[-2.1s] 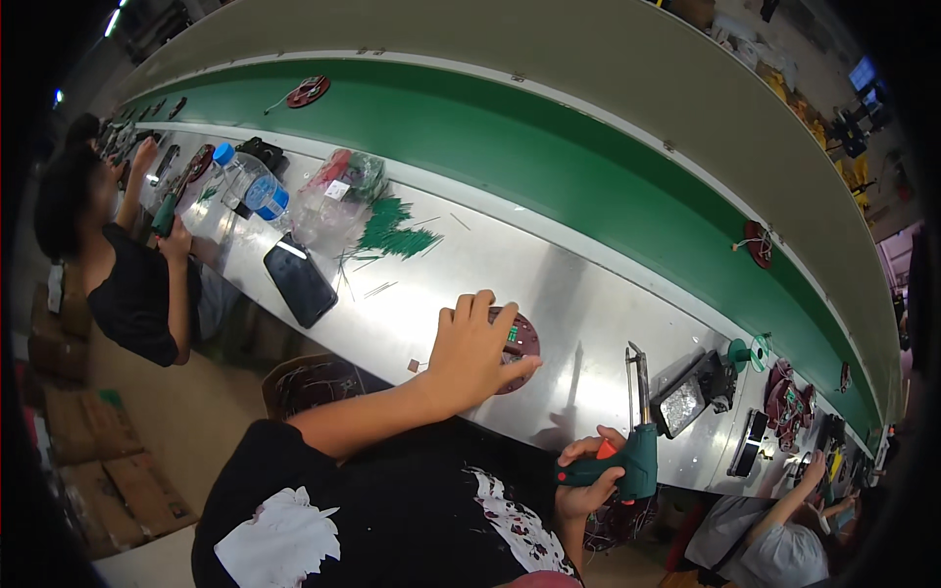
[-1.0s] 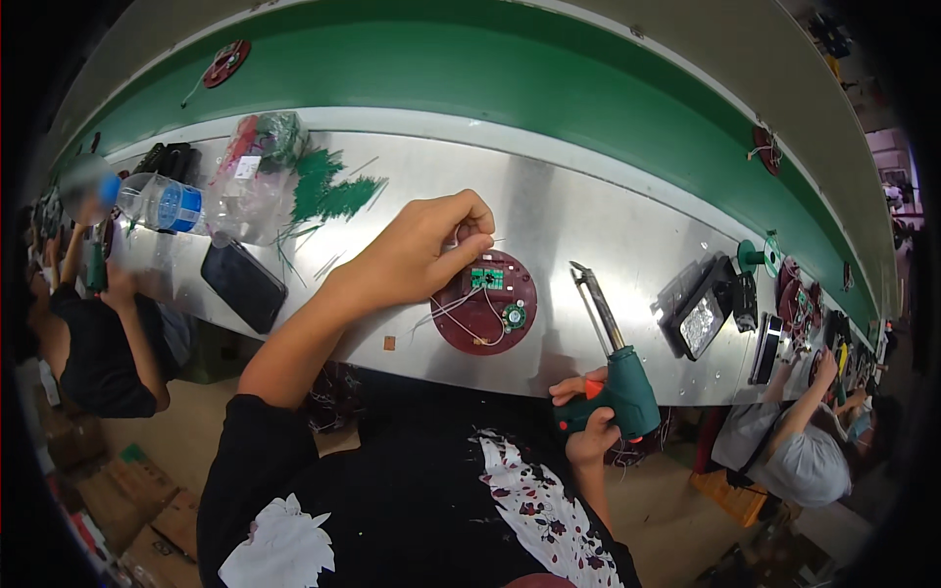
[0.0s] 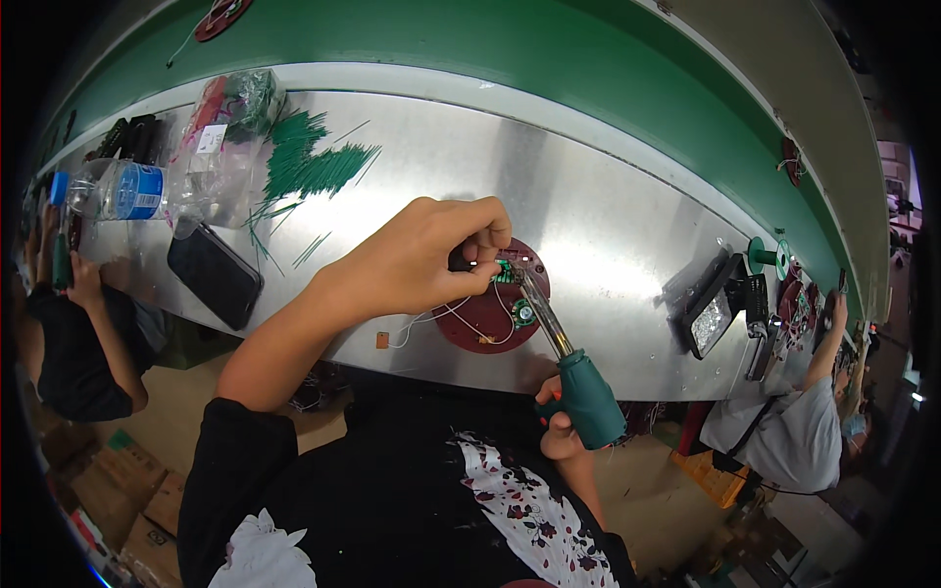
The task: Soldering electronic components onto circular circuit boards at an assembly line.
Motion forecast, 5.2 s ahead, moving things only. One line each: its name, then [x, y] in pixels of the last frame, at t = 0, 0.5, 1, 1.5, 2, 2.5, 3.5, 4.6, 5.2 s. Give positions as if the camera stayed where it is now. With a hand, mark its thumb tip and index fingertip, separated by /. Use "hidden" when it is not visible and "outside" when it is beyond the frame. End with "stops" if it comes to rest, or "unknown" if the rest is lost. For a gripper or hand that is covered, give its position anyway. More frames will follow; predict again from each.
green soldering gun: [585, 390] [596, 393] [583, 392] [600, 393] [606, 390] [606, 389] [592, 390] [604, 395] [604, 389]
right hand: [544, 409]/[547, 391] [566, 409]/[551, 391] [540, 408]/[547, 394] [570, 414]/[550, 394] [585, 422]/[561, 374] [583, 421]/[557, 377] [560, 408]/[548, 387] [567, 411]/[552, 393] [581, 423]/[562, 370]

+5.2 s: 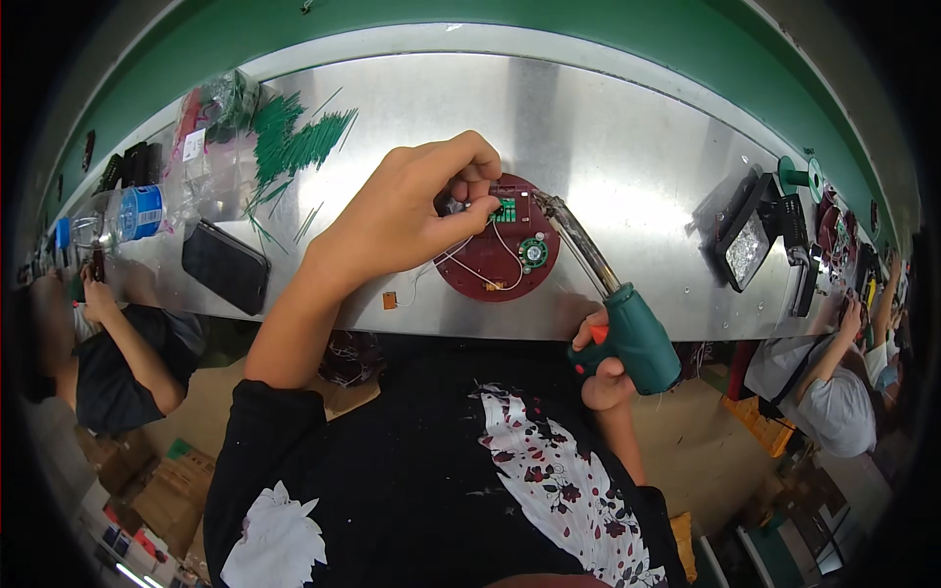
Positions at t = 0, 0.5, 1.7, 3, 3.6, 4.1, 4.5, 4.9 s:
green soldering gun: [635, 331] [650, 321] [643, 310] [660, 307] [669, 306] [684, 325] [706, 346] [711, 337]
round maroon circuit board: [497, 240] [497, 240] [513, 240] [513, 241] [515, 245] [476, 7] outside outside
round maroon circuit board: [217, 7] [217, 7] [217, 7] [217, 7] [217, 7] [217, 7] outside [565, 224]
short green wire: [501, 201] [484, 204] [519, 200] [521, 203] hidden hidden hidden hidden
left hand: [493, 204]/[488, 181] [471, 211]/[458, 201] [513, 213]/[500, 206] [516, 217]/[504, 211] [500, 227]/[493, 204] [474, 88]/outside [640, 21]/outside [555, 268]/[580, 173]
right hand: [610, 370]/[589, 313] [635, 367]/[604, 305] [627, 349]/[601, 316] [650, 354]/[618, 293] [663, 351]/[627, 295] [680, 369]/[638, 306] [700, 389]/[663, 323] [702, 379]/[664, 316]

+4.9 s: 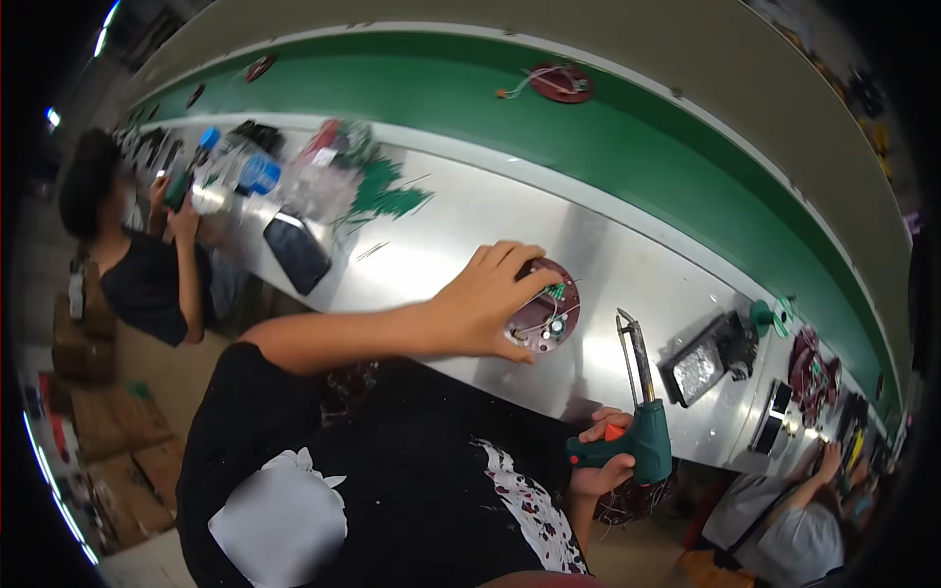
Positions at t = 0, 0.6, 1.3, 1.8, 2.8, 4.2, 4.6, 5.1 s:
green soldering gun: [647, 437] [617, 409] [588, 407] [616, 434] [614, 418] [584, 400] [574, 404] [593, 407]
round maroon circuit board: [538, 306] [506, 315] stops
short green wire: hidden hidden hidden hidden [449, 198] [521, 294] [523, 296] [505, 291]
left hand: [529, 349]/[563, 281] [428, 208]/[422, 203] [415, 199]/[406, 200] [417, 208]/[407, 209] [439, 199]/[433, 198] [516, 295]/[515, 272] [518, 295]/[517, 272] [484, 272]/[483, 253]
right hand: [630, 466]/[611, 417] [601, 441]/[577, 395] [573, 434]/[558, 393] [589, 448]/[565, 417] [594, 439]/[582, 405] [559, 422]/[563, 393] [542, 419]/[563, 388] [564, 427]/[565, 396]

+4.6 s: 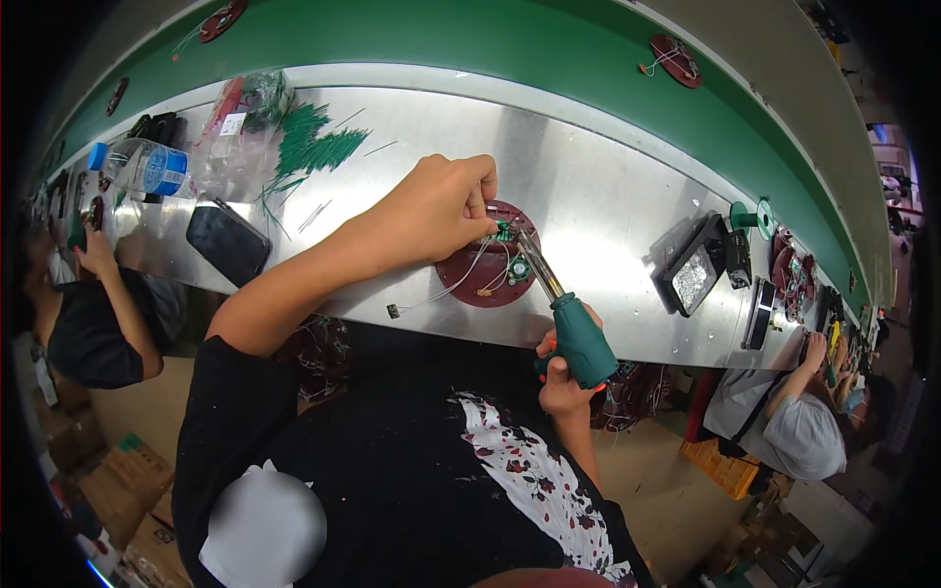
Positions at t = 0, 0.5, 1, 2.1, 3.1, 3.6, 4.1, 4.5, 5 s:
green soldering gun: [578, 332] [599, 333] hidden [597, 329] [658, 333] [680, 342] [647, 317] [635, 314] [622, 290]
short green wire: [500, 226] [478, 225] [478, 225] [478, 225] hidden hidden hidden hidden hidden
left hand: [493, 226]/[486, 201] [450, 209]/[443, 187] [392, 186]/[383, 177] [389, 187]/[385, 182] [578, 323]/[572, 318] [359, 189]/[356, 169] [556, 335]/[562, 306] [488, 231]/[488, 226] [514, 244]/[512, 235]
right hand: [550, 358]/[558, 315] [577, 362]/[564, 324] unknown

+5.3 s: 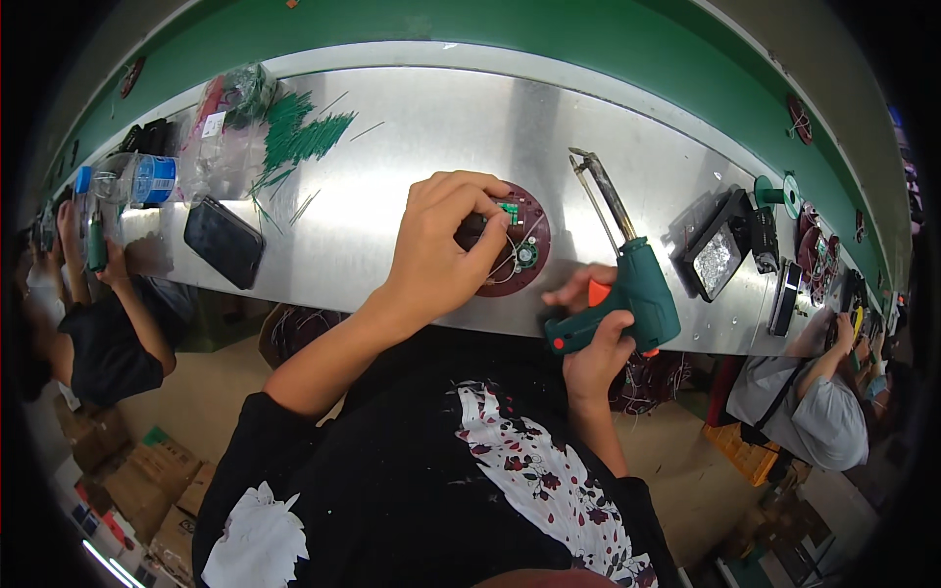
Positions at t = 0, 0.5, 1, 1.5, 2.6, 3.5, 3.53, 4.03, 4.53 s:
green soldering gun: [643, 287] [600, 317] [598, 320] [620, 317] [655, 312] [636, 309] [635, 308] [626, 308] [644, 307]
left hand: [502, 224]/[492, 223] [493, 218]/[482, 217] [494, 221]/[483, 221] [493, 223]/[482, 222] [527, 209]/[519, 206] [515, 229]/[498, 232] stops
right hand: [628, 318]/[594, 271] [568, 345]/[574, 307] [567, 349]/[569, 312] [591, 347]/[585, 307] [648, 345]/[608, 303] [616, 343]/[602, 307] [616, 343]/[601, 307] [605, 339]/[603, 295] [623, 340]/[605, 304]

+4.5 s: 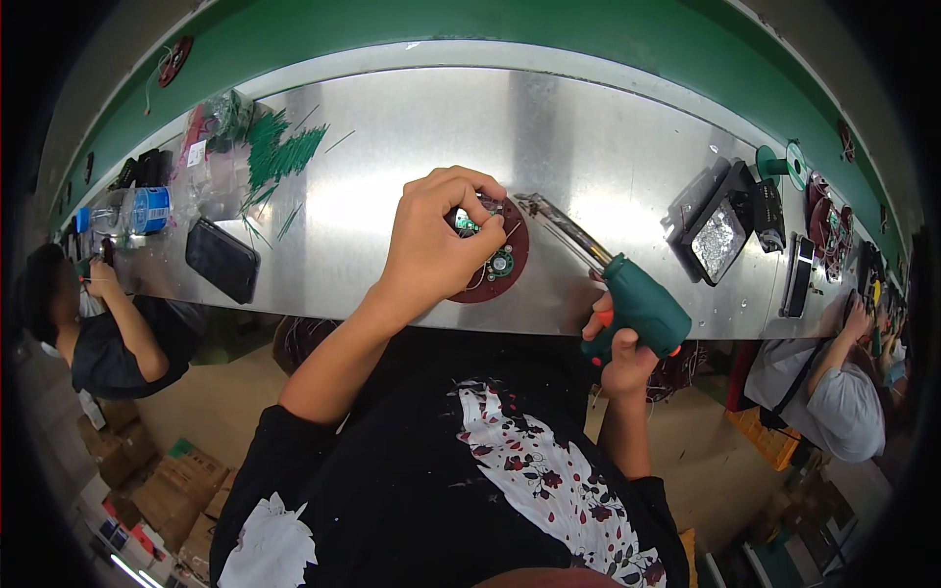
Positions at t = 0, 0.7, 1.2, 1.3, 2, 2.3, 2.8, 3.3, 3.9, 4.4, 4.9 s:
green soldering gun: [640, 297] [647, 292] [644, 291] [645, 290] [651, 298] [670, 332] [702, 361] [709, 299] [671, 320] [631, 320] [609, 311]
round maroon circuit board: [481, 248] [480, 249] [477, 250] [477, 249] [474, 246] outside stops
round maroon circuit board: hidden hidden hidden hidden [687, 2] [687, 2] [695, 46] [509, 211] stops
left hand: [496, 225]/[478, 227] [486, 217]/[473, 221] [483, 214]/[471, 219] [483, 214]/[470, 220] [459, 296]/[505, 185] [599, 14]/outside [690, 73]/[682, 12] [500, 234]/[465, 163] [355, 139]/[346, 140] [502, 184]/[495, 176] unknown
right hand: [616, 334]/[600, 295] [634, 327]/[609, 285] [627, 324]/[606, 280] [629, 324]/[606, 282] [641, 341]/[617, 274] [662, 371]/[623, 313] [693, 388]/[652, 336] [709, 342]/[664, 286] [661, 360]/[633, 301] [604, 352]/[603, 300] [575, 341]/[592, 288]

